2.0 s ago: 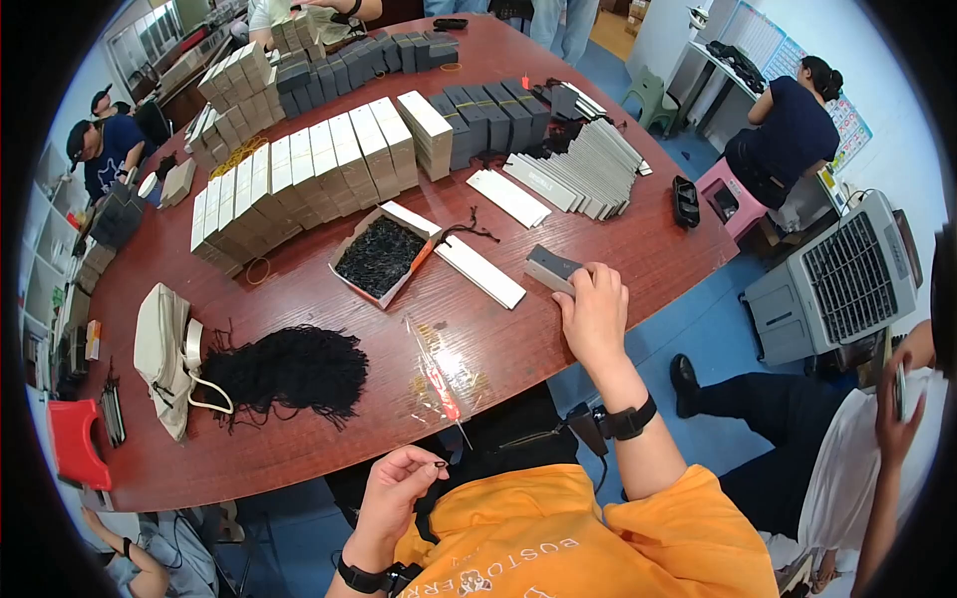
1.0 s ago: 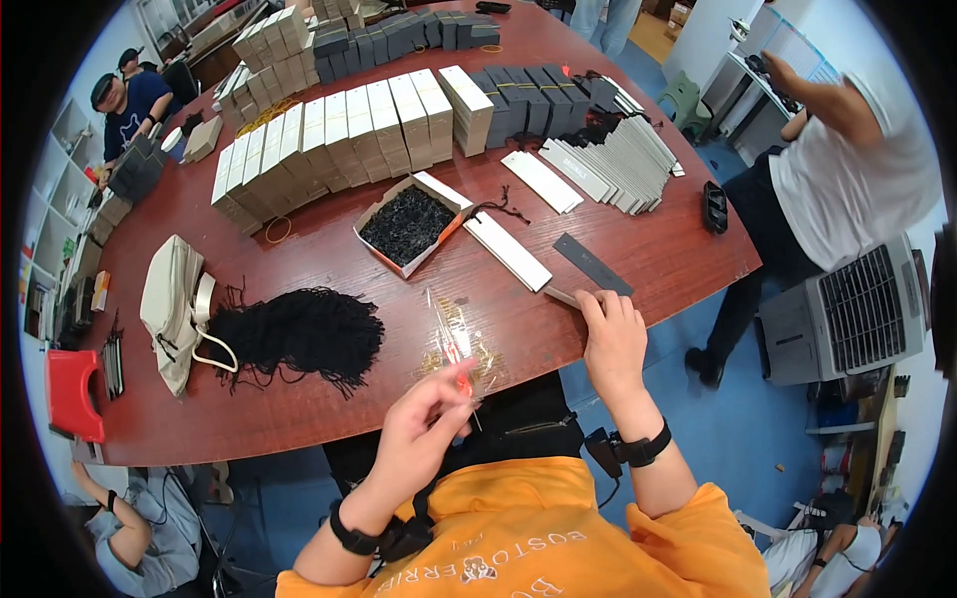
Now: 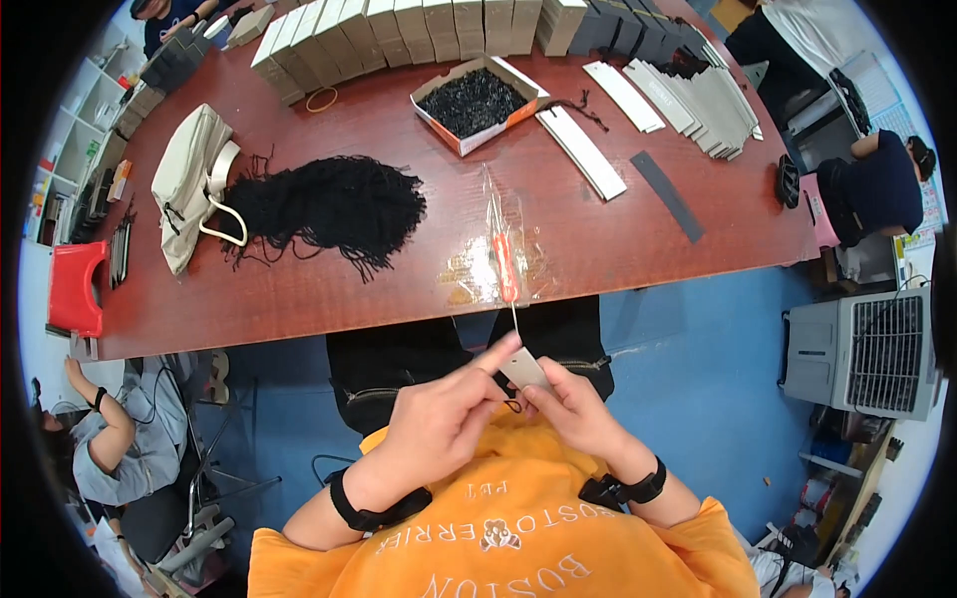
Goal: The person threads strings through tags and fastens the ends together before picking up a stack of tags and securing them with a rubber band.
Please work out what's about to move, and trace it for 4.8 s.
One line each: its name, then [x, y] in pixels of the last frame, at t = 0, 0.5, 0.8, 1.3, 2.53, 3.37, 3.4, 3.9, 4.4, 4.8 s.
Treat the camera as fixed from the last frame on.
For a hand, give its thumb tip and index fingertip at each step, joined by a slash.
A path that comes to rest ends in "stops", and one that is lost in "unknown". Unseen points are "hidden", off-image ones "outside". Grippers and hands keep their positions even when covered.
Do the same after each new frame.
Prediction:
beige paper tag: [526, 372] [519, 363] [514, 354] [514, 337] [518, 344] [507, 348] [507, 347] [528, 372] [594, 290] [598, 298]
black string loop: [513, 404] [478, 365] [511, 360] [509, 349] [477, 362] [504, 365] [505, 365] [525, 367] [537, 293] [521, 208]
left hand: [487, 401]/[487, 397] [472, 368]/[472, 368] [500, 369]/[501, 366] [504, 354]/[506, 356] [500, 351]/[498, 356] [497, 357]/[495, 364] [496, 358]/[493, 366] [493, 381]/[499, 383] [458, 302]/[485, 309] [497, 218]/[507, 209]
right hand: [526, 390]/[520, 383] [521, 367]/[505, 374] [518, 358]/[499, 355] [516, 349]/[499, 343] [529, 350]/[510, 326] [517, 341]/[514, 343] [517, 342]/[514, 345] [578, 351]/[571, 351] [647, 262]/[633, 256] [541, 242]/[533, 204]

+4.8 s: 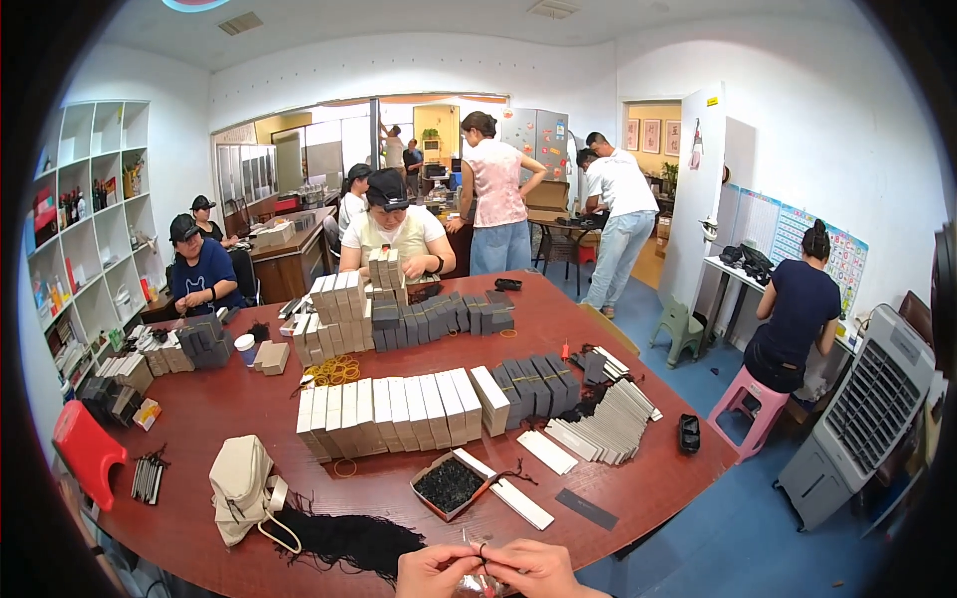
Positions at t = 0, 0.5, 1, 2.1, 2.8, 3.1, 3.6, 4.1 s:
beige paper tag: [527, 581] [531, 584] [535, 587] [562, 438] hidden hidden hidden hidden
black string loop: [481, 552] [484, 544] [514, 510] hidden hidden hidden hidden hidden
left hand: [471, 557]/[475, 552] [500, 569]/[500, 538] [539, 548]/[548, 555] [534, 458]/[536, 454] [577, 465]/[559, 444] [577, 452]/[550, 444] [593, 444]/[566, 442] [576, 458]/[558, 413]
right hand: [493, 565]/[486, 550] [492, 550]/[489, 544] [524, 471]/[513, 458] [577, 444]/[584, 434] [650, 395]/[655, 396] [646, 407]/[649, 412] [629, 394]/[629, 397] [630, 400]/[631, 397]

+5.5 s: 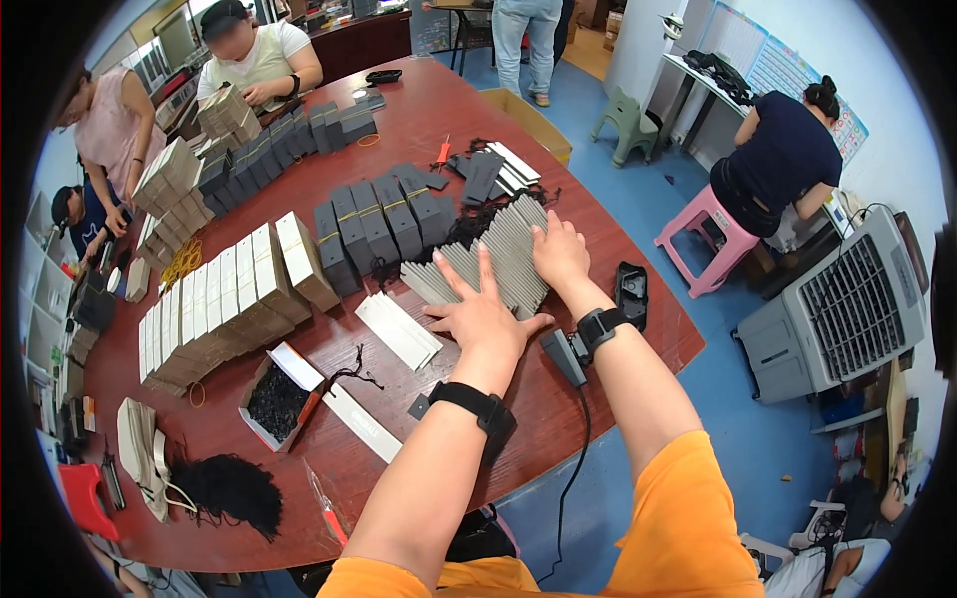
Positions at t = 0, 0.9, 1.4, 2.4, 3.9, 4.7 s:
fanned stack of strung beige tags: [496, 260] [499, 258] [488, 248] [492, 255] [469, 271] [469, 271]
long white tag with black string: [363, 423] [363, 423] [363, 423] [363, 423] [363, 423] [353, 401]
left hand: [546, 325]/[474, 249] [534, 328]/[494, 245] [532, 294]/[507, 241] [508, 334]/[457, 257] [398, 372]/[382, 323] [240, 532]/[234, 504]
right hand: [533, 232]/[550, 214] [546, 232]/[560, 221] [537, 232]/[553, 216] [558, 225]/[566, 217] [486, 243]/[487, 232] [385, 412]/[405, 390]

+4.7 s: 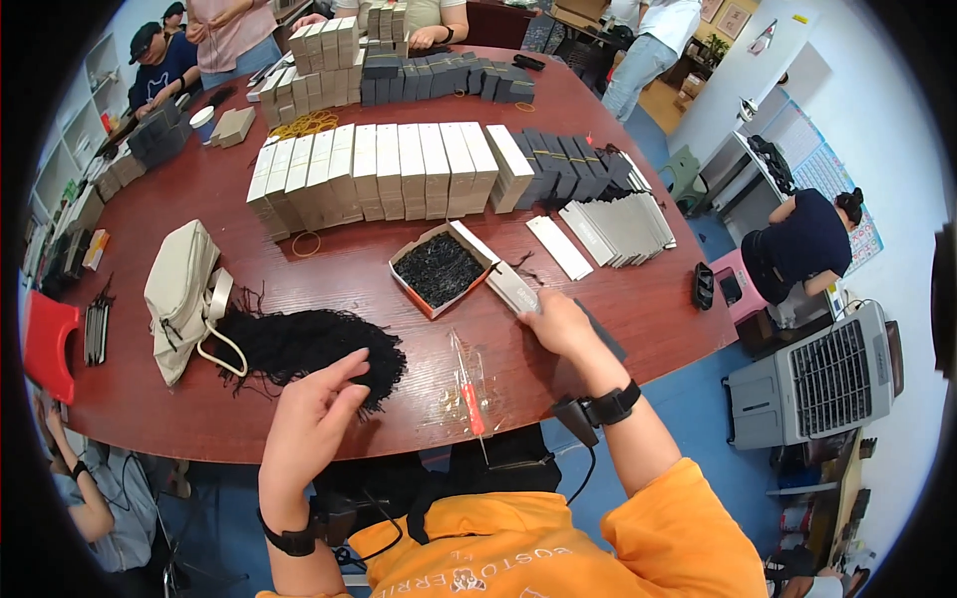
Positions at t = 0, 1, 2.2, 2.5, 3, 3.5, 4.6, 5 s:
small stack of white tags: [559, 247] [532, 269] [542, 272] stops
black string: hidden hidden [386, 326] [385, 325] [377, 342] [416, 350] [461, 400] [420, 398]
left hand: [361, 391]/[361, 357] [546, 299]/[557, 274] [322, 388]/[315, 340] [364, 358]/[358, 314] [365, 350]/[366, 311] [362, 350]/[360, 309] [338, 337]/[347, 318] [277, 318]/[289, 299]
right hand: [526, 312]/[544, 301] [593, 237]/[596, 228] [385, 328]/[399, 322] [388, 331]/[401, 323] [387, 329]/[401, 324] [452, 362]/[457, 361] [573, 463]/[569, 456] [595, 479]/[591, 475]

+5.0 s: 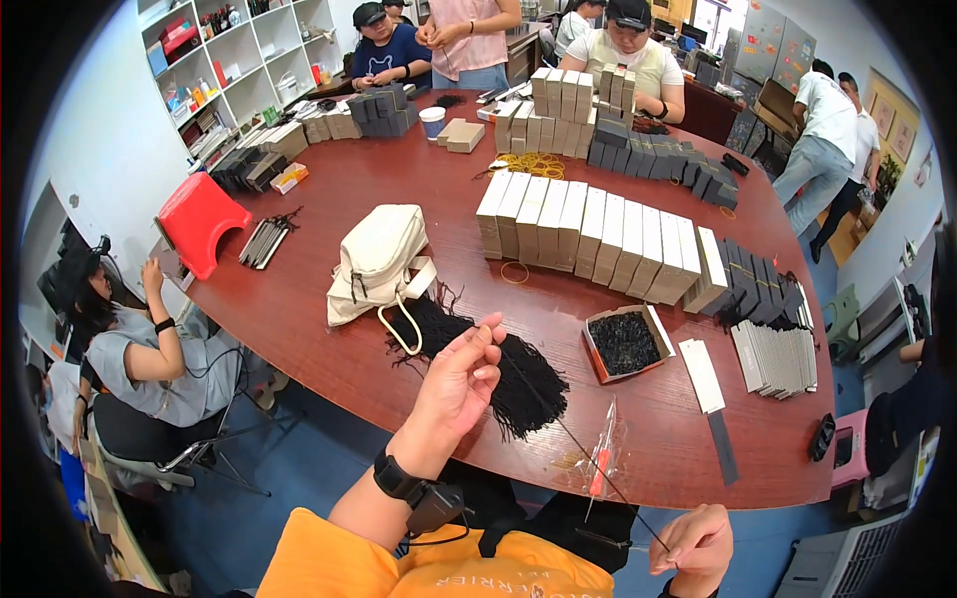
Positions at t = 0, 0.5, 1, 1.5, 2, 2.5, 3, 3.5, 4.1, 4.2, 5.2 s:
black string: [580, 446] [590, 434] [608, 427] [605, 434] [607, 451] [596, 422] [597, 415] [594, 399] [605, 426] [605, 429] [603, 437]
small black string fastener: hidden hidden hidden hidden hidden hidden hidden [627, 337] [609, 426] [609, 430] [609, 436]
left hand: [480, 329]/[494, 318] [516, 350]/[531, 339] [604, 423]/[613, 416] [600, 425]/[605, 424] [603, 453]/[607, 457] [586, 423]/[588, 422] [586, 422]/[589, 420] [590, 406]/[589, 403] [595, 425]/[598, 421] [595, 428]/[600, 424] [593, 442]/[595, 437]
right hand: [673, 564]/[671, 561] [695, 483]/[692, 487] [626, 422]/[631, 417] [616, 427]/[625, 416] [611, 452]/[611, 446] [620, 352]/[629, 346] [621, 352]/[623, 347] [630, 341]/[630, 337] [610, 436]/[598, 440] [607, 440]/[596, 444] [620, 437]/[611, 448]

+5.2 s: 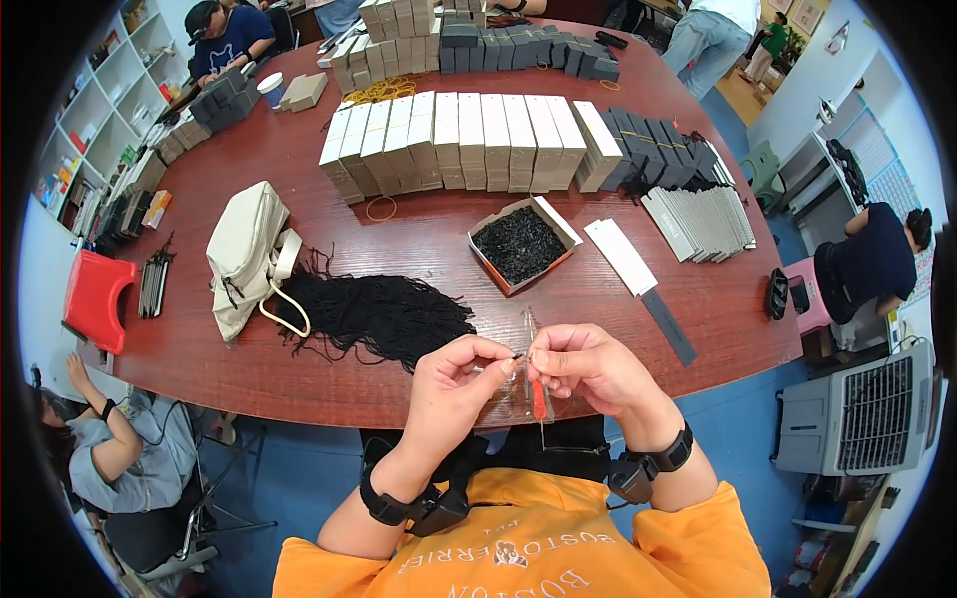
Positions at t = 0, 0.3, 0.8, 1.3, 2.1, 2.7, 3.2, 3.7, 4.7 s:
black string: [519, 357] [520, 360] [518, 362] [510, 359] [512, 368] [487, 366] [500, 369] [506, 372] [480, 372]
small black string fastener: [525, 354] [525, 358] [521, 360] [510, 358] [512, 366] [472, 335] [476, 348] [489, 361] [468, 359]
left hand: [510, 366]/[510, 359] [510, 371]/[513, 362] [511, 370]/[513, 362] [503, 368]/[503, 368] [511, 376]/[509, 375] [471, 348]/[468, 341] [468, 360]/[471, 351] [477, 372]/[483, 363] [483, 377]/[487, 374]
right hand: [538, 353]/[533, 367] [535, 356]/[532, 370] [526, 367]/[527, 378] [527, 362]/[521, 358] [524, 372]/[524, 369] [496, 387]/[496, 375] [512, 379]/[518, 377] [531, 367]/[538, 357] [518, 373]/[509, 362]

